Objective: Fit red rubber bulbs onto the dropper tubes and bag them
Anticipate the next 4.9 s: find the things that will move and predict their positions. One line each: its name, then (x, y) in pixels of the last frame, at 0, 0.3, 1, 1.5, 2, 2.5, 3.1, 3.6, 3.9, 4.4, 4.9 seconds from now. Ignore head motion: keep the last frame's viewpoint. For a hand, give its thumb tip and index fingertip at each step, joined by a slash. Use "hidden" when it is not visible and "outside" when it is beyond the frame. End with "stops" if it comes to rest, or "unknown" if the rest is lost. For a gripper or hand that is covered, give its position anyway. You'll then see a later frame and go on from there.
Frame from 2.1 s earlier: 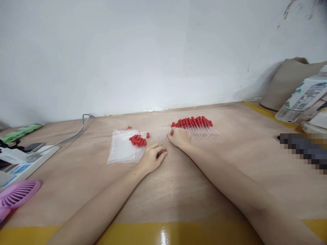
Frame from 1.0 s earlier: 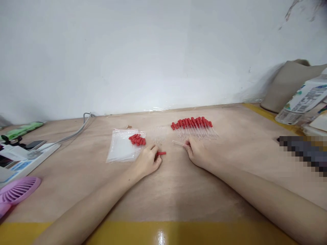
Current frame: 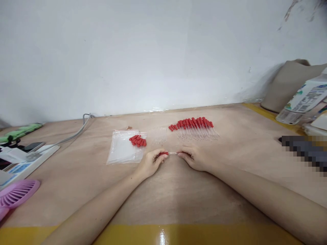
left hand: (166, 155)/(168, 155) (168, 158)/(170, 157) (169, 158)/(170, 156) (168, 157)/(169, 154) (167, 157)/(169, 158) (168, 157)/(168, 161) (165, 155)/(166, 145) (165, 155)/(167, 150) stops
right hand: (180, 153)/(177, 157) (179, 154)/(178, 158) (178, 154)/(177, 157) (176, 154)/(175, 157) (179, 154)/(181, 159) (183, 154)/(181, 159) (179, 147)/(180, 150) (186, 124)/(186, 128) (183, 125)/(187, 129) (168, 132)/(171, 134) (175, 138)/(177, 140)

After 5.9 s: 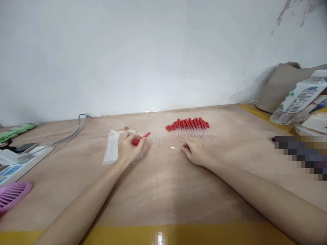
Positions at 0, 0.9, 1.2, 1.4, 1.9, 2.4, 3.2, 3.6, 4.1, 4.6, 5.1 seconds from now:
red rubber bulb: (147, 135) (163, 151) (163, 151) (163, 152) (164, 155) (163, 156) (162, 158) (162, 158) (179, 127) hidden hidden
clear dropper tube: (177, 148) (174, 148) (173, 151) (172, 152) (173, 154) (173, 155) (173, 157) (172, 157) (183, 135) hidden hidden
left hand: (144, 139)/(141, 141) (164, 152)/(167, 151) (164, 152)/(167, 152) (165, 154)/(167, 154) (167, 157)/(169, 155) (167, 158)/(168, 157) (167, 160)/(169, 158) (166, 159)/(169, 157) (163, 155)/(165, 149) (162, 155)/(165, 154) (162, 154)/(162, 151)
right hand: (183, 148)/(185, 150) (182, 150)/(178, 150) (179, 153)/(177, 154) (178, 154)/(175, 155) (180, 153)/(175, 154) (179, 154)/(177, 157) (174, 156)/(175, 161) (171, 156)/(174, 161) (181, 135)/(182, 141) (174, 128)/(177, 132) (169, 129)/(172, 132)

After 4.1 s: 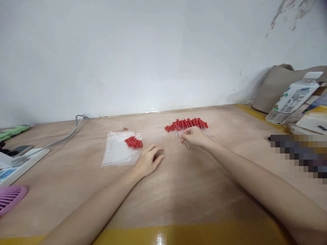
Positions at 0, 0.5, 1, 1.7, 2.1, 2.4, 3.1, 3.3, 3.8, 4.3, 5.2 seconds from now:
red rubber bulb: hidden hidden hidden hidden hidden hidden (159, 146) (164, 157) (162, 152) (165, 157) (162, 157)
clear dropper tube: hidden hidden hidden hidden hidden (179, 148) (180, 145) (179, 144) (171, 152) (172, 156) (172, 156)
clear plastic zip bags: (121, 149) (121, 149) (121, 149) (120, 144) (128, 142) (126, 142) (130, 143) stops
left hand: (163, 156)/(164, 150) (162, 156)/(164, 154) (162, 154)/(162, 152) (144, 141)/(142, 135) (153, 140)/(150, 134) (150, 139)/(145, 136) (158, 148)/(156, 148) (166, 159)/(165, 153) (165, 154)/(166, 154) (166, 158)/(168, 159) (166, 159)/(167, 157)
right hand: (181, 135)/(182, 141) (174, 129)/(176, 132) (168, 129)/(171, 133) (167, 139)/(169, 141) (182, 148)/(182, 149) (179, 149)/(181, 148) (184, 145)/(184, 147) (183, 146)/(180, 146) (177, 154)/(174, 155) (176, 156)/(173, 159) (175, 155)/(174, 158)

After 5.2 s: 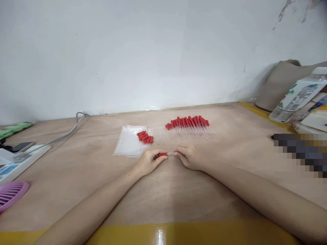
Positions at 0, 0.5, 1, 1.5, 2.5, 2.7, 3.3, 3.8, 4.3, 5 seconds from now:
red rubber bulb: (162, 154) (162, 152) (176, 120) hidden hidden hidden hidden hidden hidden hidden
clear dropper tube: (172, 154) (171, 152) (178, 126) hidden hidden hidden hidden hidden hidden hidden
red rubber bulb: hidden hidden hidden hidden (151, 139) (155, 141) (162, 153) (162, 149) (164, 154) (162, 155)
clear dropper tube: hidden hidden hidden hidden hidden (179, 149) (177, 149) (173, 150) (173, 152) (172, 154)
left hand: (166, 157)/(167, 155) (165, 153)/(166, 148) (165, 153)/(166, 148) (165, 153)/(166, 150) (151, 141)/(150, 141) (153, 144)/(153, 144) (165, 152)/(166, 152) (164, 151)/(165, 151) (167, 155)/(168, 154) (167, 157)/(168, 155)
right hand: (175, 153)/(174, 156) (174, 152)/(176, 156) (177, 125)/(179, 130) (170, 127)/(173, 129) (178, 150)/(182, 150) (180, 149)/(183, 151) (182, 150)/(183, 151) (179, 151)/(178, 154) (179, 152)/(177, 155) (177, 154)/(175, 156)

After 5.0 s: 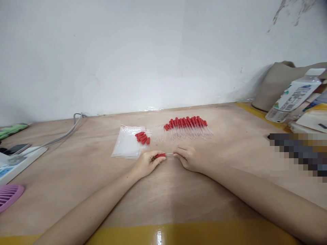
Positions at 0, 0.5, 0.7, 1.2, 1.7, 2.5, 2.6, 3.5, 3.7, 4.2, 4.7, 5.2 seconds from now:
red rubber bulb: hidden hidden hidden hidden hidden (148, 140) (149, 140) (160, 150) (159, 149) (162, 152) stops
clear dropper tube: hidden hidden hidden hidden hidden hidden hidden (174, 146) (171, 148) (170, 152) stops
left hand: (165, 157)/(166, 156) (165, 157)/(167, 155) (163, 155)/(164, 149) (161, 153)/(162, 147) (157, 150)/(157, 147) (147, 142)/(147, 142) (148, 143)/(148, 143) (161, 151)/(163, 150) (161, 151)/(162, 150) (162, 154)/(165, 154) (164, 156)/(166, 152) (165, 158)/(166, 155)
right hand: (175, 154)/(173, 156) (173, 155)/(173, 158) (173, 153)/(174, 157) (188, 126)/(188, 130) (178, 126)/(181, 129) (172, 142)/(173, 145) (177, 145)/(179, 148) (180, 147)/(179, 149) (178, 149)/(175, 150) (176, 152)/(174, 155) (176, 152)/(174, 152) (174, 153)/(173, 156)

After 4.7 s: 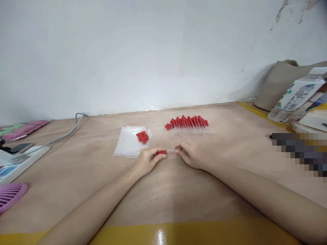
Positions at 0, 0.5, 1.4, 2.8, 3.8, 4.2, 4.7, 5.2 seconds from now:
red rubber bulb: (161, 152) (162, 154) (173, 130) hidden hidden hidden hidden hidden
clear dropper tube: (172, 151) (171, 154) (179, 137) hidden hidden hidden hidden hidden
red rubber bulb: hidden hidden hidden (145, 138) (159, 148) (161, 150) (162, 152) (162, 155)
left hand: (165, 156)/(167, 152) (166, 157)/(167, 154) (160, 151)/(160, 141) (145, 139)/(144, 139) (162, 150)/(163, 149) (164, 151)/(165, 151) (165, 155)/(166, 153) (166, 157)/(166, 155)
right hand: (177, 151)/(175, 152) (175, 153)/(174, 156) (180, 139)/(181, 144) (175, 146)/(177, 148) (177, 148)/(175, 150) (176, 151)/(174, 154) (176, 152)/(173, 153) (175, 153)/(173, 155)

